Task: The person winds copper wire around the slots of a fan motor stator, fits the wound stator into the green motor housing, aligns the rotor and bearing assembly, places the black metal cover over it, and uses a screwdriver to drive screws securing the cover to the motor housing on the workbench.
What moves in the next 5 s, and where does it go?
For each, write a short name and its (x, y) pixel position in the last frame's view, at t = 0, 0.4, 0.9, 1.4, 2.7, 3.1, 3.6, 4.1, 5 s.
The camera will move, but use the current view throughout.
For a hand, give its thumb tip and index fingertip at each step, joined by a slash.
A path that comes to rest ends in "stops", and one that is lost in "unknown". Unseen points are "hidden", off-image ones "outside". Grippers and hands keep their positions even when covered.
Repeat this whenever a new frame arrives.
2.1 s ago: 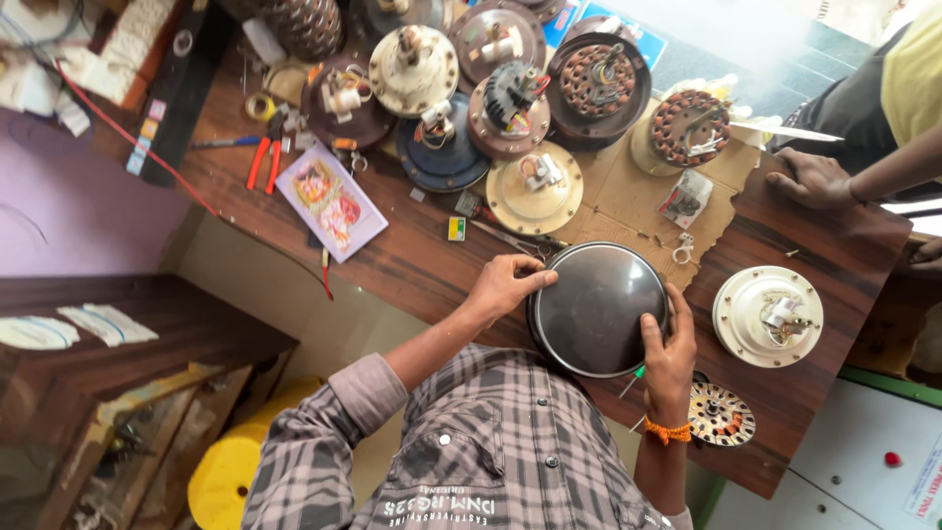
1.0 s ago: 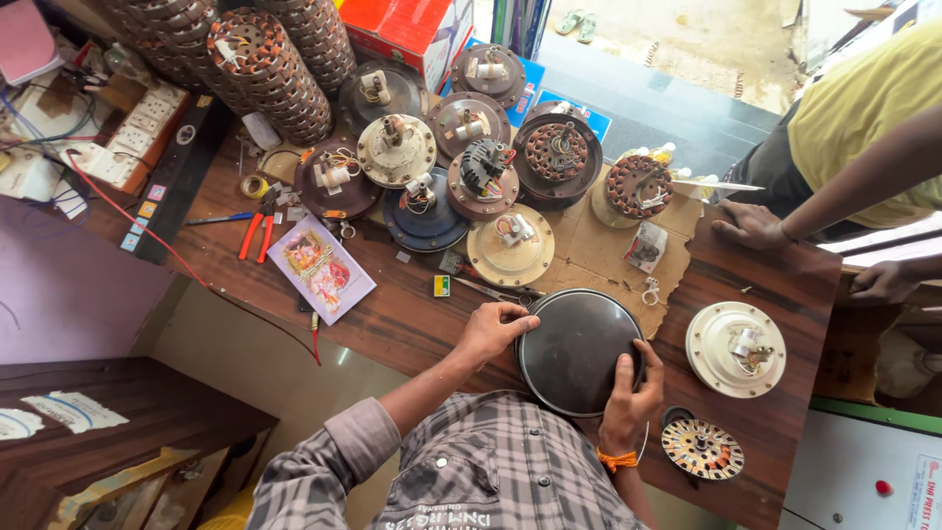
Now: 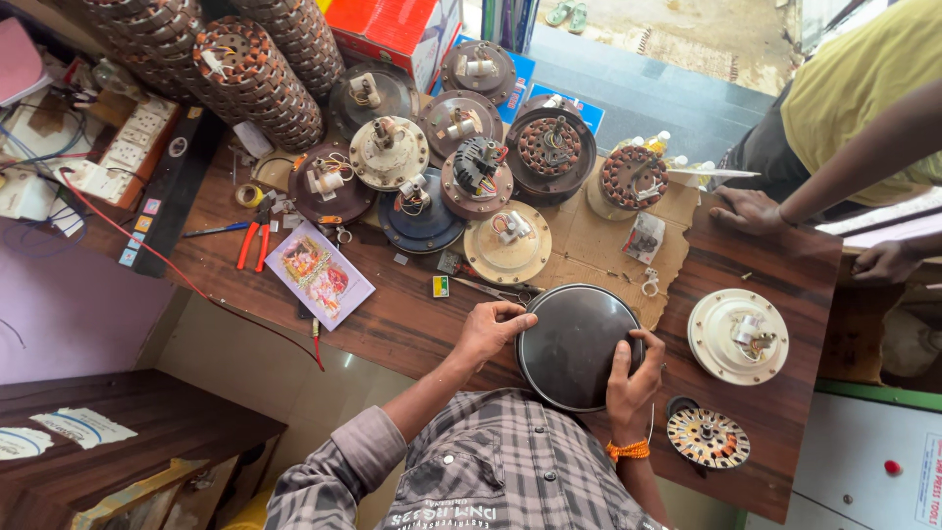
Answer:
left hand: (533, 318)/(530, 316) (533, 317)/(530, 318) (538, 319)/(534, 319) (543, 322)/(539, 325) (534, 323)/(517, 296) (544, 346)/(536, 308) (553, 364)/(544, 330) (554, 354)/(545, 322) (533, 343)/(526, 313)
right hand: (625, 344)/(635, 332) (618, 322)/(619, 312) (582, 304)/(585, 290) (585, 304)/(589, 291) unknown

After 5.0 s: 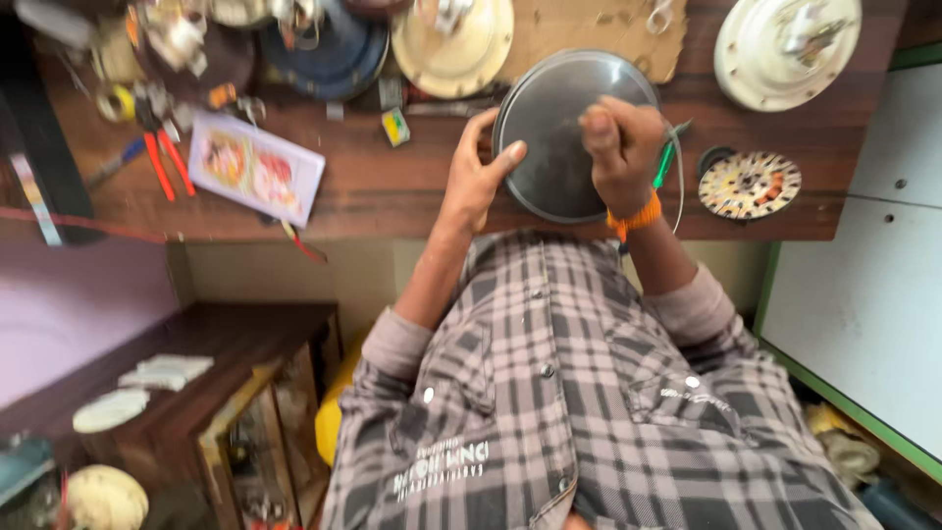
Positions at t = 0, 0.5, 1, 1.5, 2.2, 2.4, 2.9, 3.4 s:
black round fan motor: (574, 137) (561, 134) (590, 147) (599, 172) (626, 115) (617, 111) (592, 139) (599, 145)
left hand: (524, 149)/(506, 113) (510, 146)/(494, 111) (528, 175)/(503, 108) (530, 219)/(590, 210) (526, 118)/(535, 61) (527, 112)/(534, 62) (517, 115)/(518, 79) (602, 111)/(545, 58)
right hand: (611, 115)/(611, 137) (647, 91)/(633, 93) (703, 82)/(662, 89) (666, 120)/(618, 93) (751, 83)/(757, 25) (721, 85)/(720, 40) (675, 111)/(661, 74) (643, 86)/(641, 53)

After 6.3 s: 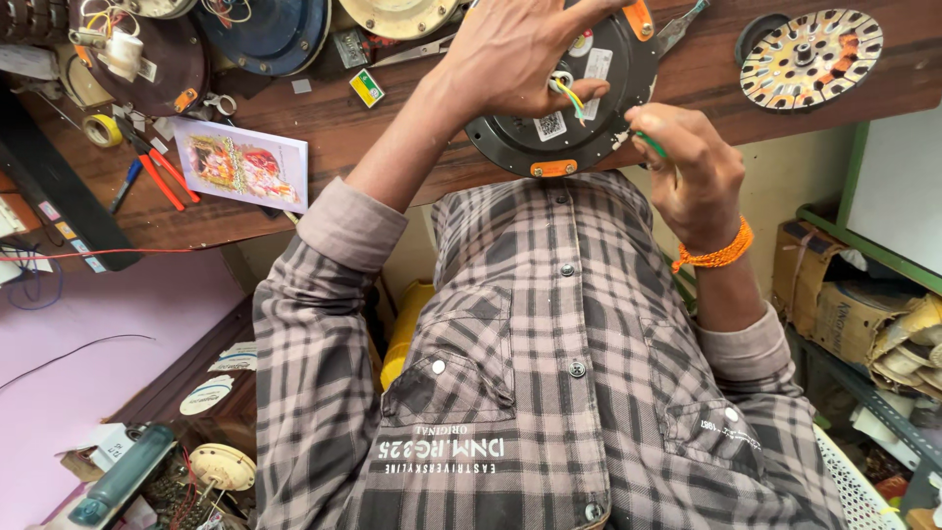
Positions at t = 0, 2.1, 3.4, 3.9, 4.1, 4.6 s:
black round fan motor: hidden (568, 77) (539, 117) (547, 111) (559, 95) (568, 102)
green-handled screwdriver: (648, 143) (638, 127) (639, 48) stops
right hand: (636, 135)/(652, 118) (649, 118)/(663, 103) outside/(608, 33) outside/(622, 8) outside/(770, 43) (649, 20)/(608, 33)

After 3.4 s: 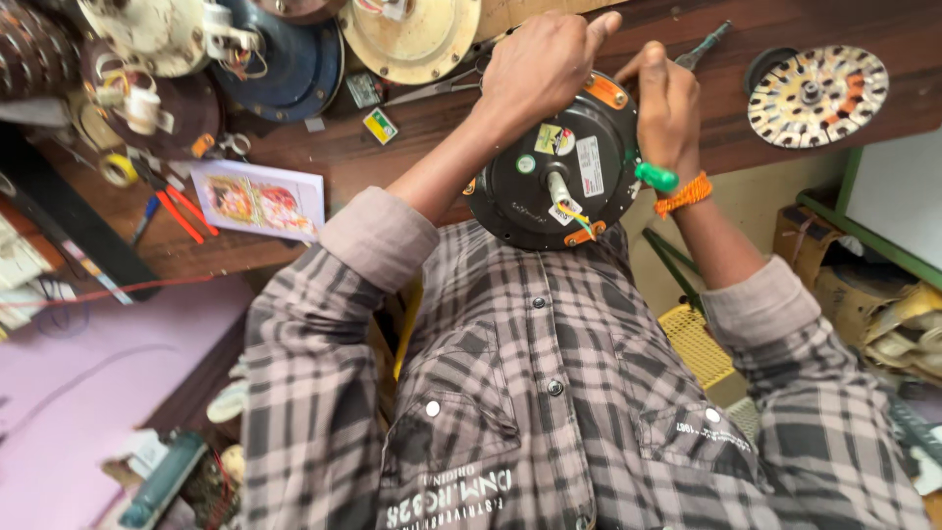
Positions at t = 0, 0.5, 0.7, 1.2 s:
black round fan motor: (556, 162) (564, 155) (575, 142) (585, 150)
left hand: (612, 23)/(568, 59) (630, 3)/(591, 15) (586, 22)/(581, 19) (570, 61)/(556, 83)
right hand: (657, 47)/(624, 82) (664, 29)/(638, 59) (845, 82)/(783, 112) (673, 116)/(631, 115)

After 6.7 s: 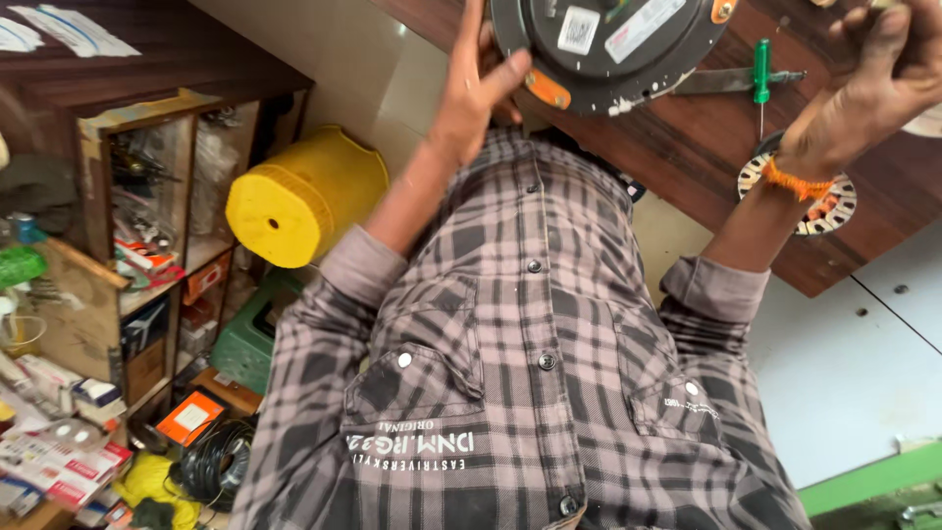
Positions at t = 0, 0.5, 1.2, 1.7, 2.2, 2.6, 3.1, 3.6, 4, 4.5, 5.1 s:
black round fan motor: (611, 26) (637, 1) (651, 0) (630, 13) outside outside outside outside outside outside outside
left hand: (525, 54)/outside (513, 28)/(522, 23) (484, 30)/(495, 33) (477, 43)/(497, 37) (509, 96)/(500, 67) (457, 91)/(443, 50) (486, 76)/(504, 60) (507, 69)/(532, 42) outside outside outside
right hand: outside (634, 78)/(647, 72) (636, 80)/(623, 69) (597, 87)/(625, 104) (710, 77)/(681, 113) outside outside outside outside outside outside

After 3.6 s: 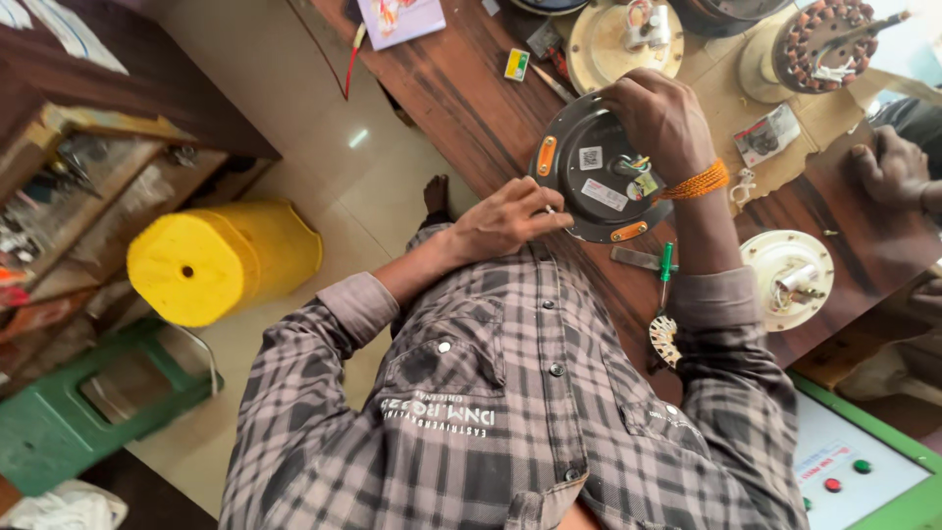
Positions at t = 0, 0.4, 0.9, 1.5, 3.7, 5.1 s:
black round fan motor: (606, 169) (622, 168) (621, 172) (615, 183) (571, 180) (580, 176)
small metal screw: (830, 231) (830, 231) (830, 231) (830, 231) hidden (652, 190)
left hand: (541, 222)/(566, 213) (537, 161)/(545, 148) (534, 148)/(558, 143) (554, 86)/(588, 113) (541, 119)/(552, 103) (551, 127)/(572, 94)
right hand: (608, 103)/(606, 95) (622, 104)/(615, 87) (617, 106)/(626, 99) (616, 119)/(616, 110) (850, 200)/(850, 198) (655, 216)/(658, 203)

